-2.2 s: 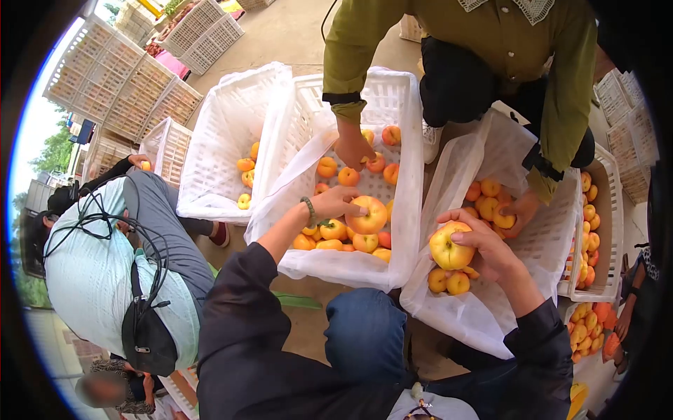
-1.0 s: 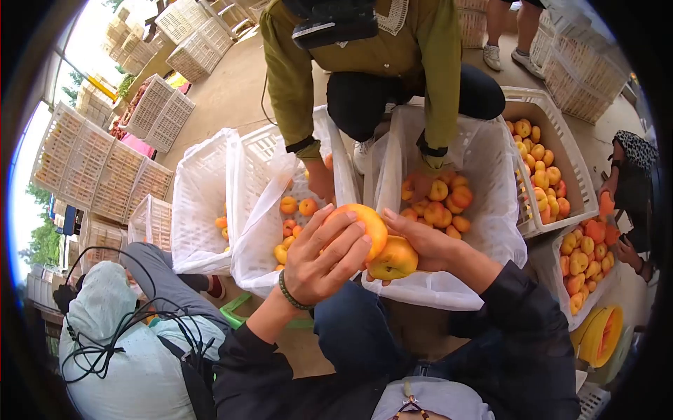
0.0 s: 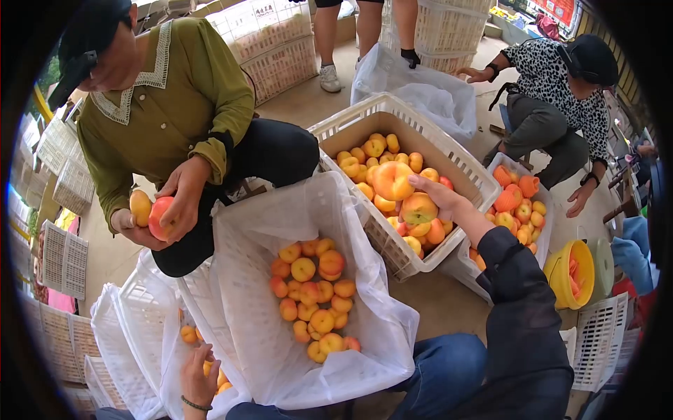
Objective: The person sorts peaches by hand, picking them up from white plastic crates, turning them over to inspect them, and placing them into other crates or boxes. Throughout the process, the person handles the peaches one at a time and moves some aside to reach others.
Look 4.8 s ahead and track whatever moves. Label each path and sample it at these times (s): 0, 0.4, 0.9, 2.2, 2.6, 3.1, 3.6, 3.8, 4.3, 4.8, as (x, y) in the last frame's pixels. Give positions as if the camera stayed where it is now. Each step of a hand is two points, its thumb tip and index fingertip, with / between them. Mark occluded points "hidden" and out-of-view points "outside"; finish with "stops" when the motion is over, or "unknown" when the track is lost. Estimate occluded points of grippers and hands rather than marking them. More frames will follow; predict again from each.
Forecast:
yellow-green peach with red blush: (419, 209) (387, 197) (387, 197) hidden hidden hidden hidden hidden hidden hidden
yellow flat peach: hidden hidden hidden hidden hidden hidden (183, 364) (185, 364) (179, 356) (199, 375)
yellow peach with a green leaf: (214, 377) (214, 377) (214, 377) (214, 377) (214, 377) (214, 377) (214, 377) (213, 376) (174, 366) (155, 396)
left hand: (219, 364)/(212, 349) (206, 389)/(197, 374) (227, 398)/(217, 389) (210, 389)/(208, 385) (210, 380)/(210, 373) (204, 378)/(202, 376) (175, 350)/(187, 357) (217, 371)/(209, 366) (178, 364)/(190, 355) (145, 376)/(163, 368)
right hand: (409, 178)/(395, 191) (391, 172)/(400, 164) (403, 175)/(405, 162) (405, 198)/(400, 192) (369, 258)/(351, 243) (262, 355)/(247, 342) (182, 370)/(180, 354) (189, 370)/(180, 352) (173, 353)/(175, 344) (171, 351)/(184, 362)

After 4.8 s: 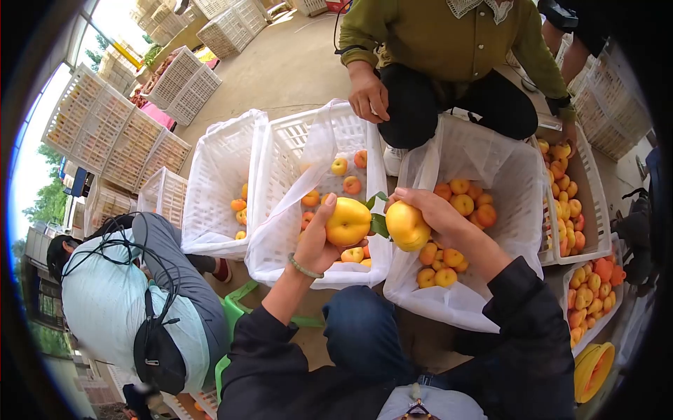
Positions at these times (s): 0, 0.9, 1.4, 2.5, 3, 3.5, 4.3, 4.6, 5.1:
yellow flat peach: (407, 226) (560, 264) (546, 268) (411, 236) (254, 248) (237, 217) hidden hidden hidden
yellow peach with a green leaf: (347, 222) (559, 222) (541, 225) (582, 190) hidden hidden hidden hidden hidden
left hand: (330, 197)/(352, 201) (549, 215)/(535, 207) (534, 209)/(523, 211) (412, 243)/(404, 215) (253, 246)/(250, 240) (235, 216)/(228, 213) (300, 214)/(300, 203) (318, 257)/(327, 241) (313, 255)/(326, 238)
right hand: (399, 188)/(390, 207) (564, 226)/(539, 222) (550, 227)/(524, 224) (587, 195)/(577, 189) (578, 227)/(576, 227) (571, 241)/(571, 235) (554, 255)/(554, 244) (550, 261)/(550, 248) (553, 253)/(551, 243)

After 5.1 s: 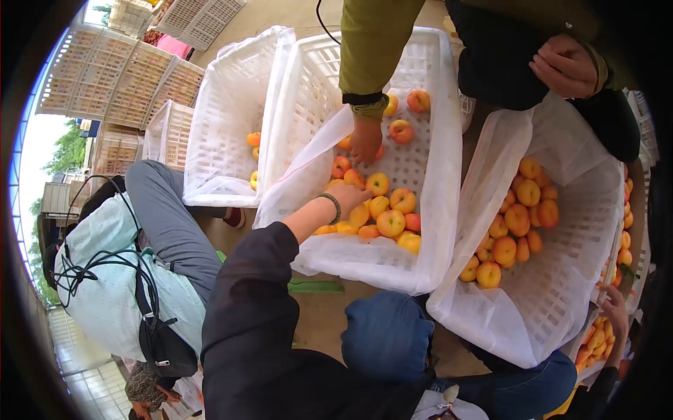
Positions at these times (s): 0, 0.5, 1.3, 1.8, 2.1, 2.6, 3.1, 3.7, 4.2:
golden yellow peach: (357, 214) (471, 317) (520, 279) (513, 282) stops
left hand: (342, 223)/(362, 201) (445, 307)/(467, 324) (347, 277)/(346, 265) (331, 219)/(328, 213) (358, 213)/(365, 199) (359, 222)/(359, 194) (347, 205)/(349, 181) (357, 207)/(355, 189) (405, 207)/(402, 179)
right hand: (602, 302)/(603, 286) (498, 354)/(531, 298) (522, 282)/(513, 269) (517, 285)/(518, 273) (517, 269)/(523, 268) (517, 269)/(520, 266) (526, 254)/(525, 248) (537, 250)/(538, 238) (539, 259)/(529, 230)

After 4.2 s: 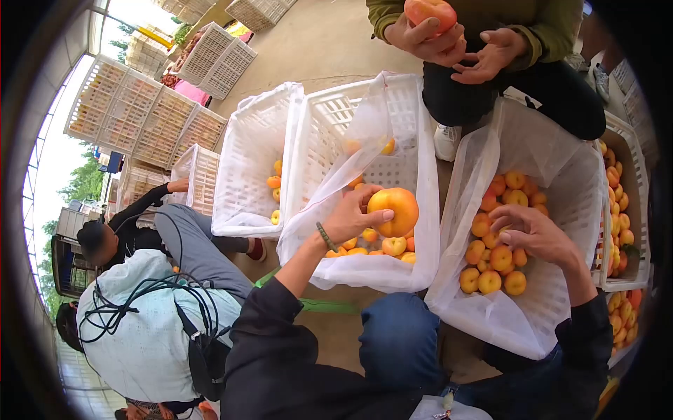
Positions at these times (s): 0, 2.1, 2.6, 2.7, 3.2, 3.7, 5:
large orange-yellow peach: (392, 211) hidden hidden hidden (492, 383) (471, 394) (530, 379)

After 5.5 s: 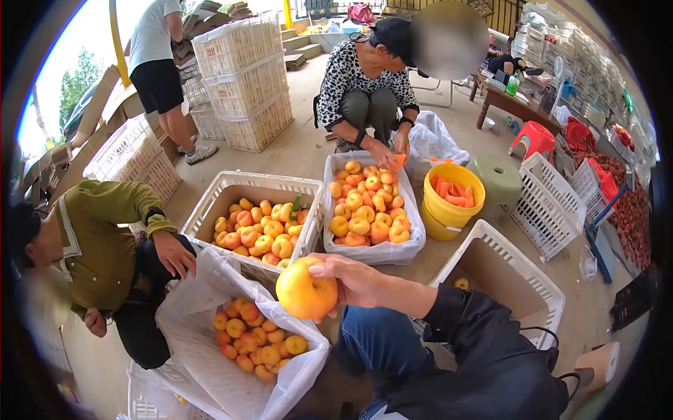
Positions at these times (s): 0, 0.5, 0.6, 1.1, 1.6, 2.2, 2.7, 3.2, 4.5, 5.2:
large orange-yellow peach: (263, 381) (347, 313) (344, 314) (251, 395) outside outside outside outside outside (209, 417)

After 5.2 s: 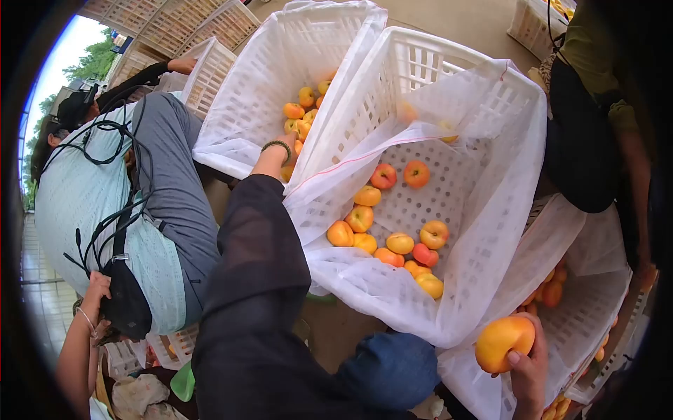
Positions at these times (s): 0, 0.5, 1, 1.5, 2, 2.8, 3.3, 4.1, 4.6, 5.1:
large orange-yellow peach: (504, 343) (505, 350) (508, 341) (524, 363) (545, 417) outside outside (591, 361) (398, 267) (430, 228)
small yellow-orange peach: (367, 196) (367, 196) (395, 194) (443, 191) (547, 316) (577, 378) outside outside (532, 394) (519, 405)
left hand: (300, 157)/(295, 139) (394, 104)/(394, 96) (377, 208)/(369, 194) (443, 164)/(440, 184) (571, 285)/(543, 286) (598, 307)/(593, 331) (581, 414)/(568, 392) (578, 397)/(586, 347) (378, 288)/(400, 238) (441, 223)/(432, 210)
right hand: (515, 352)/(516, 317) (516, 358)/(516, 321) (516, 353)/(514, 320) (532, 376)/(532, 337) outside/(558, 390) unknown

